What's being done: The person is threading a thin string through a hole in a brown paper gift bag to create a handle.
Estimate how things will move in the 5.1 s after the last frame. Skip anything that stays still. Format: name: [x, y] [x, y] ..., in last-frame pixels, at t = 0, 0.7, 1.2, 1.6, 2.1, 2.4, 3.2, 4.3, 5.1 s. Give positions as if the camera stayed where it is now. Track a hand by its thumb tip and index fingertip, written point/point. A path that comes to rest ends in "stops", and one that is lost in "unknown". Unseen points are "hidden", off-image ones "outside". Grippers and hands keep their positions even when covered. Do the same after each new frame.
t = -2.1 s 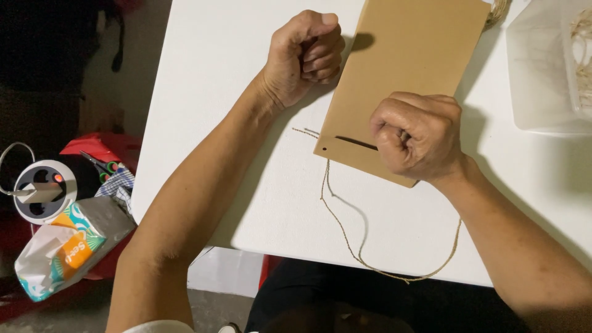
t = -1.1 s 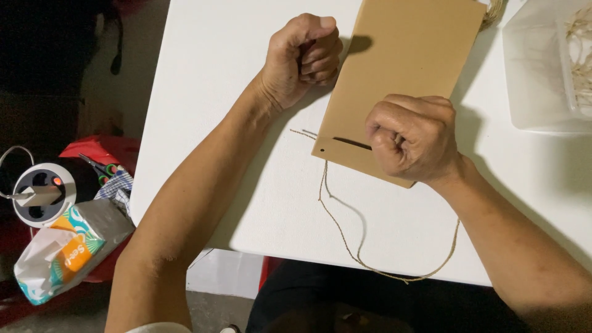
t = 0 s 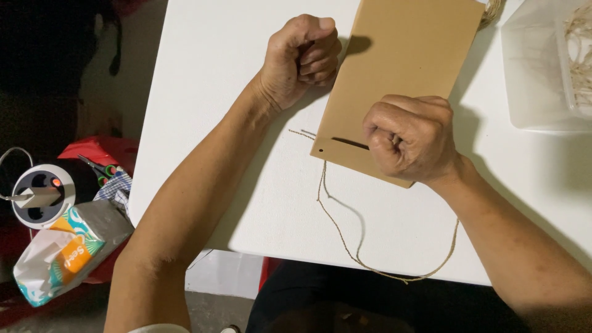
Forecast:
left hand: [330, 27]/[298, 55] [331, 28]/[299, 56] [332, 30]/[299, 57] [333, 31]/[300, 58] [334, 32]/[299, 57] [336, 35]/[302, 59] [341, 41]/[306, 61] [347, 48]/[309, 65] [349, 49]/[310, 68]
right hand: [392, 129]/[381, 138] [390, 131]/[381, 141] [391, 130]/[381, 142] [389, 131]/[380, 143] [388, 132]/[380, 143] [388, 132]/[379, 143] [388, 132]/[378, 144] [383, 133]/[376, 146] [379, 135]/[374, 148]

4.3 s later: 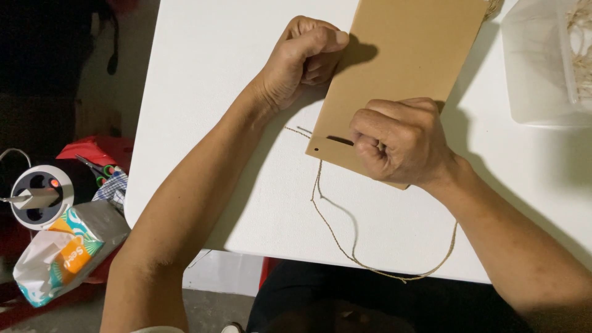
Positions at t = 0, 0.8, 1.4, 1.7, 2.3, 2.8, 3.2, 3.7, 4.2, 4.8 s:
left hand: [344, 44]/[305, 61] [346, 45]/[307, 64] [349, 46]/[307, 67] [349, 45]/[308, 68] [350, 47]/[308, 69] [351, 50]/[308, 69] [352, 48]/[308, 69] [351, 51]/[308, 69] [353, 51]/[309, 69] [354, 50]/[312, 71]

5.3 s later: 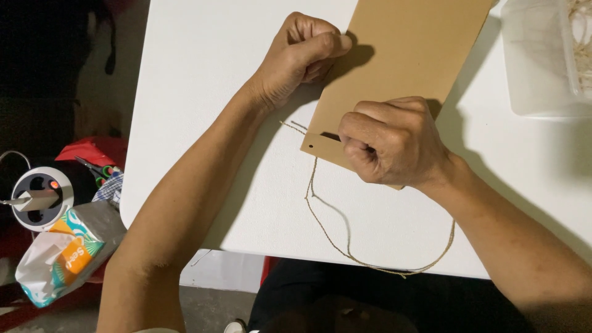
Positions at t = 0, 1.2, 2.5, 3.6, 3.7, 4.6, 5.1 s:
left hand: [351, 44]/[307, 69] [356, 47]/[305, 67] [357, 50]/[306, 66] [354, 52]/[305, 64] [351, 56]/[305, 65] [358, 54]/[307, 68] [360, 54]/[309, 69]

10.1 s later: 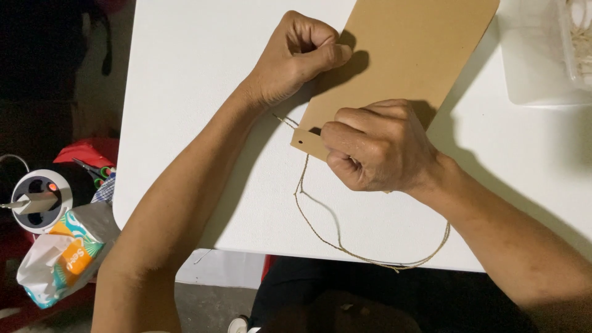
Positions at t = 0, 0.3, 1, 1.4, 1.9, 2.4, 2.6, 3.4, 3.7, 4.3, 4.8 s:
right hand: [350, 134]/[355, 150] [349, 135]/[354, 152] [348, 135]/[353, 152] [347, 137]/[351, 153] [346, 138]/[352, 154] [345, 137]/[352, 155] [345, 137]/[352, 155] [335, 143]/[338, 155] [335, 143]/[332, 152] [336, 139]/[340, 154] [333, 142]/[330, 152]

